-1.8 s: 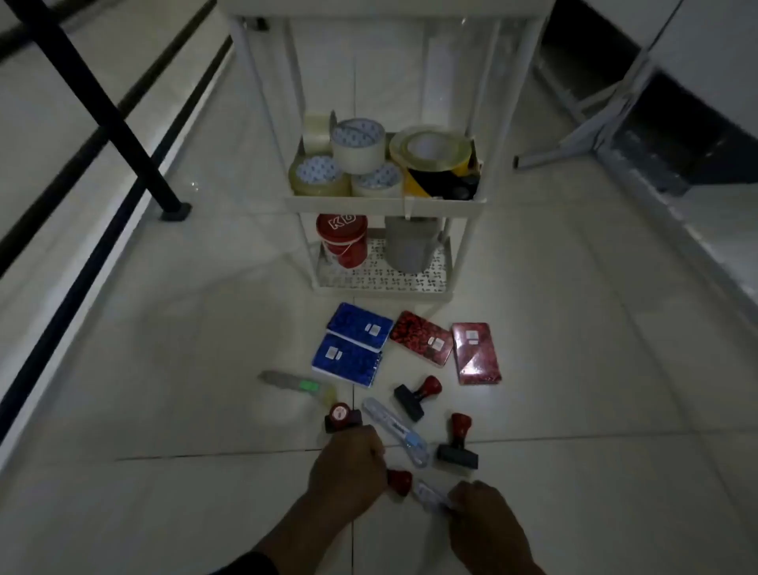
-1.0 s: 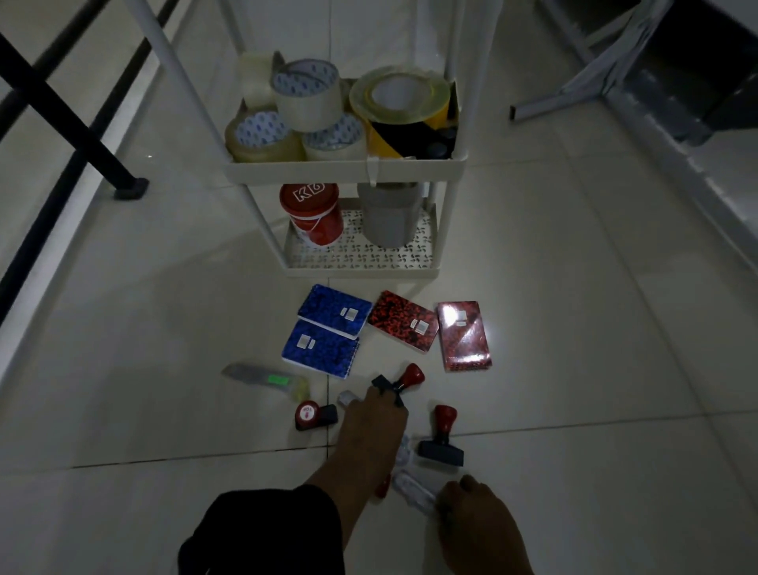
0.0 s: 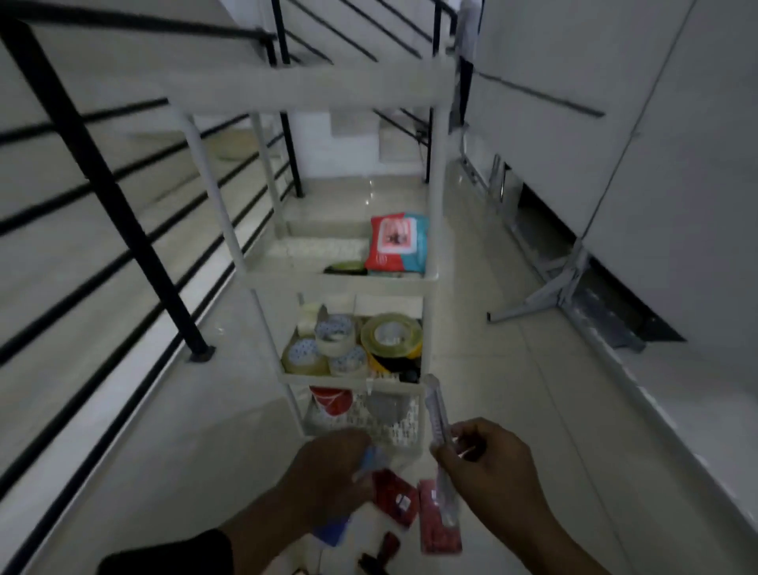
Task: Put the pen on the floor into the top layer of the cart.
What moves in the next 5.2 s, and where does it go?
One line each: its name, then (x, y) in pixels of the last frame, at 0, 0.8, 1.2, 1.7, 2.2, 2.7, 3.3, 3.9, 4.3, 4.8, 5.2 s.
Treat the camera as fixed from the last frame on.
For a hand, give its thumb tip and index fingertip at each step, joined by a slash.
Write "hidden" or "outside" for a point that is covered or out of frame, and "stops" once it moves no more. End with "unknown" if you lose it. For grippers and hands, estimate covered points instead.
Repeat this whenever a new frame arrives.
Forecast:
clear utility knife: (441, 445) (329, 239) hidden hidden hidden hidden hidden hidden hidden (356, 258) (356, 258)
blue and clear utility knife: (370, 462) (206, 293) (227, 278) (260, 275) (308, 241) (321, 220) (338, 222) (328, 242) (333, 250) (338, 259) (338, 259)
left hand: (375, 477)/(363, 470) (234, 273)/(228, 280) (242, 254)/(236, 265) (273, 248)/(264, 263) (323, 222)/(301, 229) (324, 206)/(315, 225) (301, 192)/(302, 215) (274, 215)/(283, 232) (278, 230)/(285, 239) (273, 317)/(280, 327) (243, 462)/(243, 474)
right hand: (435, 450)/(448, 450) (314, 237)/(321, 228) (335, 245)/(337, 241) (336, 228)/(339, 230) (288, 249)/(320, 227) (317, 228)/(329, 223) (328, 213)/(346, 203) (328, 235)/(335, 231) (329, 240)/(335, 238) (324, 282)/(330, 294) (327, 464)/(325, 481)

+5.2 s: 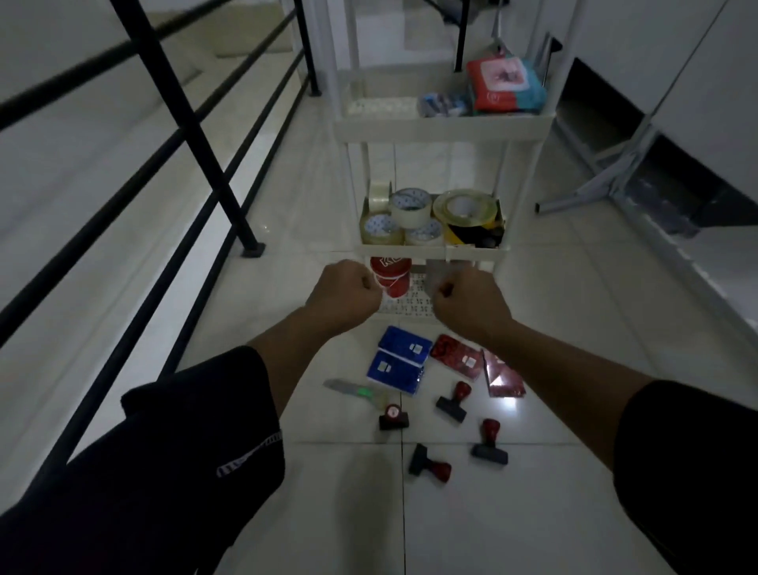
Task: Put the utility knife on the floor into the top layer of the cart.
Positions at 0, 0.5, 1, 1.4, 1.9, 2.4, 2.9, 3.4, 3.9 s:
yellowish utility knife with green slider: (358, 390) (358, 390) (348, 385) (354, 358) (406, 226) (459, 42) (459, 64) (459, 80) (458, 94)
left hand: (369, 289)/(367, 302) (332, 358)/(336, 362) (320, 375)/(325, 378) (320, 354)/(327, 360) (352, 267)/(359, 276) (387, 162)/(391, 174) (378, 145)/(382, 155) (385, 170)/(391, 182) (385, 306)/(385, 314)
right hand: (443, 293)/(442, 308) (386, 379)/(388, 380) (371, 388)/(368, 382) (368, 361)/(371, 349) (408, 240)/(420, 240) (461, 53)/(488, 57) (435, 89)/(447, 68) (438, 65)/(447, 68) (434, 282)/(441, 294)

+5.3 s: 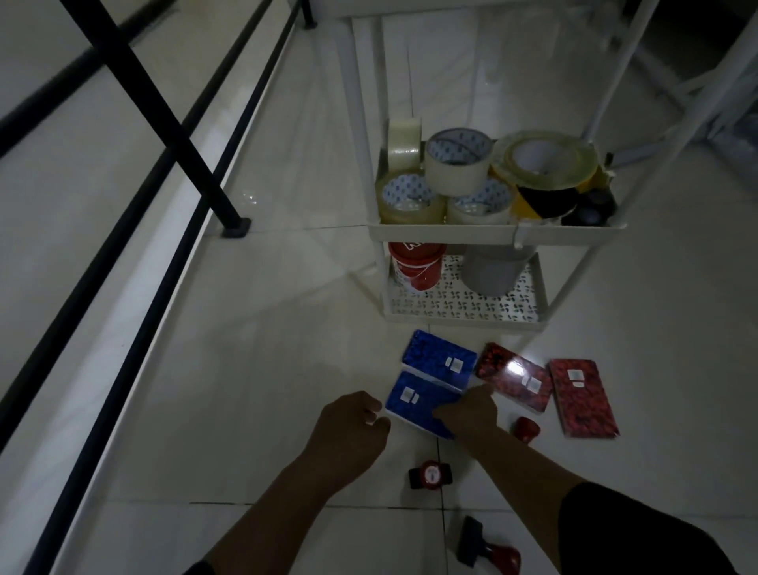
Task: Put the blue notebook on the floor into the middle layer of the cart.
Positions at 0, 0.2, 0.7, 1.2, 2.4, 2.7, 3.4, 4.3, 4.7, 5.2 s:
blue notebook: (420, 403) (432, 399) (594, 227) outside outside outside outside stops
left hand: (383, 415)/(381, 404) (384, 403)/(383, 392) (406, 286)/(414, 297) outside outside outside outside (442, 384)/(445, 375) (420, 371)/(418, 357) (409, 369)/(409, 357)
right hand: (439, 413)/(466, 399) (457, 406)/(459, 406) (686, 202)/(688, 168) outside outside outside outside (500, 397)/(496, 386) (451, 360)/(460, 346) (444, 375)/(455, 337)

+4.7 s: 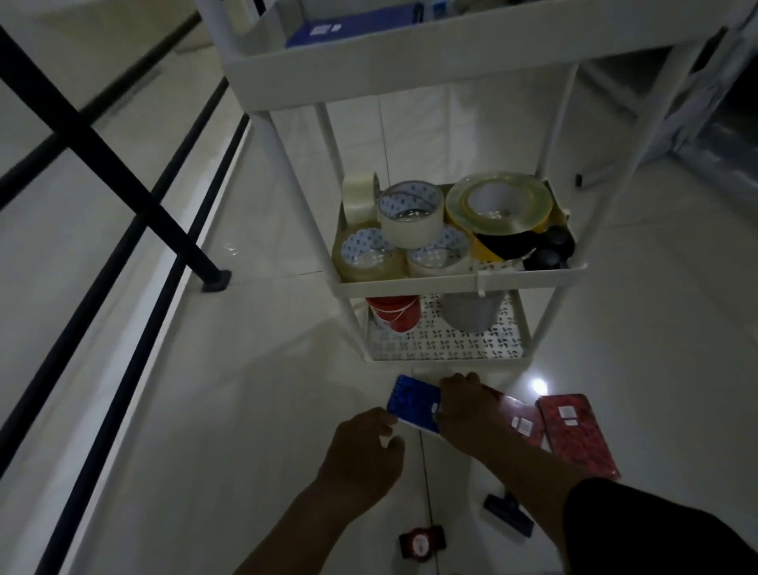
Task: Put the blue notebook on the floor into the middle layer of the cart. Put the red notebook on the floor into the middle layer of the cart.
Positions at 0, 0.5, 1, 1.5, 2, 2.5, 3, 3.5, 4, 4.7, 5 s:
blue notebook: (418, 403) (407, 400) (410, 437) hidden outside outside outside outside (350, 12) stops
red and black patterned notebook: (516, 418) (516, 418) (516, 418) (516, 418) (516, 418) (516, 418) (516, 418) (516, 418) (516, 418) (516, 418) (492, 416)
left hand: (397, 432)/(396, 414) (387, 430)/(387, 415) (365, 416)/(377, 408) (302, 238)/(332, 256) outside outside (320, 7)/outside outside (315, 123)/(348, 163) (486, 454)/(475, 418) (460, 429)/(453, 405)
right hand: (436, 408)/(445, 391) (432, 422)/(441, 380) (427, 419)/(435, 422) (511, 46)/(515, 93) outside outside outside (342, 9)/outside outside (573, 459)/(560, 459) (522, 421)/(521, 426)

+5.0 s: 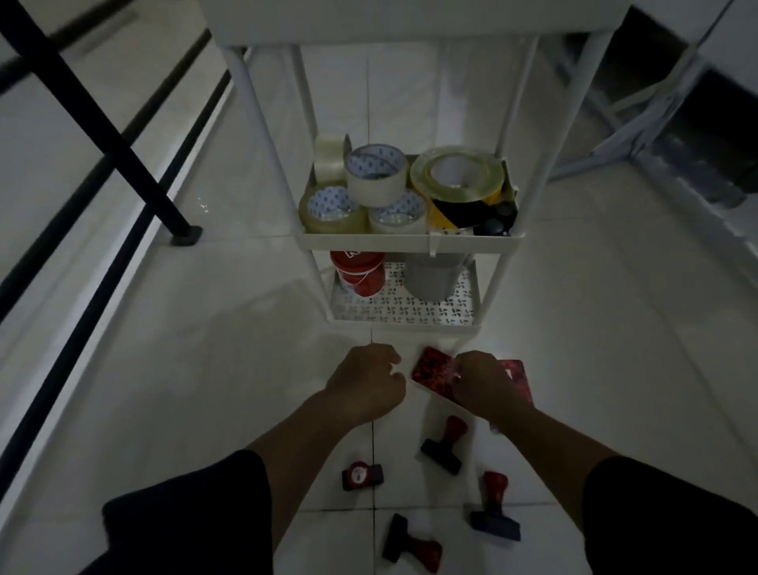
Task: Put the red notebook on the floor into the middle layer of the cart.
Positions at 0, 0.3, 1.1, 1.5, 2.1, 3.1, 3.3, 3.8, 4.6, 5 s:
red and black patterned notebook: (435, 371) (432, 369) (425, 368) (426, 317) outside outside outside stops
red patterned notebook: (516, 382) (516, 382) (516, 382) (516, 382) (516, 382) (516, 382) (516, 382) (516, 382) (501, 385) (493, 383)
left hand: (401, 373)/(398, 355) (395, 377)/(394, 360) (376, 358)/(376, 338) (347, 345)/(356, 319) (265, 10)/outside (297, 26)/(323, 36) (331, 86)/(344, 132) (448, 385)/(452, 364) (434, 381)/(432, 357) (430, 377)/(426, 354)
right hand: (461, 377)/(460, 381) (444, 379)/(455, 368) (425, 364)/(434, 369) (451, 322)/(434, 301) outside outside outside (588, 410)/(559, 403) (497, 422)/(532, 404) (494, 378)/(505, 398)

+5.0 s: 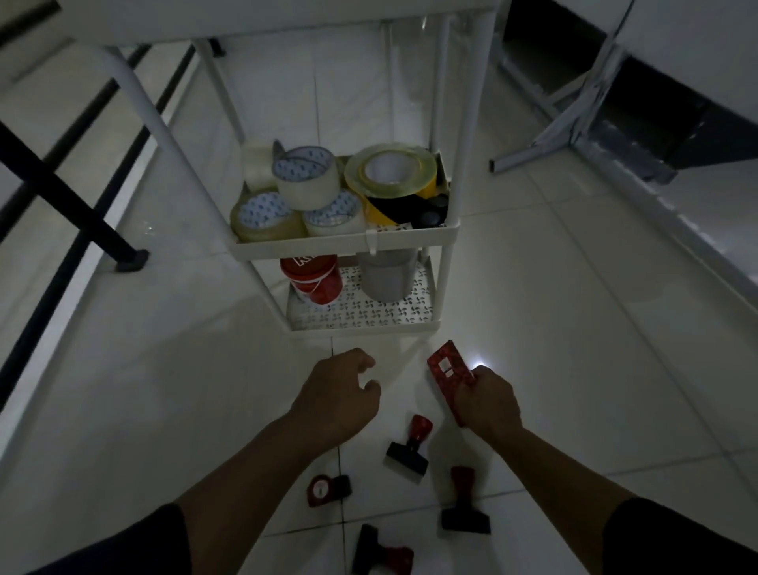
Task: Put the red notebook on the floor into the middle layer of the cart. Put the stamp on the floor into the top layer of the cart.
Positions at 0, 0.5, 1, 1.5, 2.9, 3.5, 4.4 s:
red patterned notebook: (452, 377) (402, 257) outside outside hidden hidden hidden
red-handled stamp: (464, 502) (464, 502) (464, 502) (464, 502) (464, 502) (457, 516) hidden
left hand: (377, 377)/(375, 354) (293, 314)/(311, 323) (100, 82)/(151, 111) (110, 36)/(150, 62) (327, 508)/(331, 498) (323, 504)/(331, 498) unknown
right hand: (449, 371)/(462, 390) (427, 262)/(438, 284) outside outside (457, 479)/(446, 452) (457, 496)/(457, 476) unknown

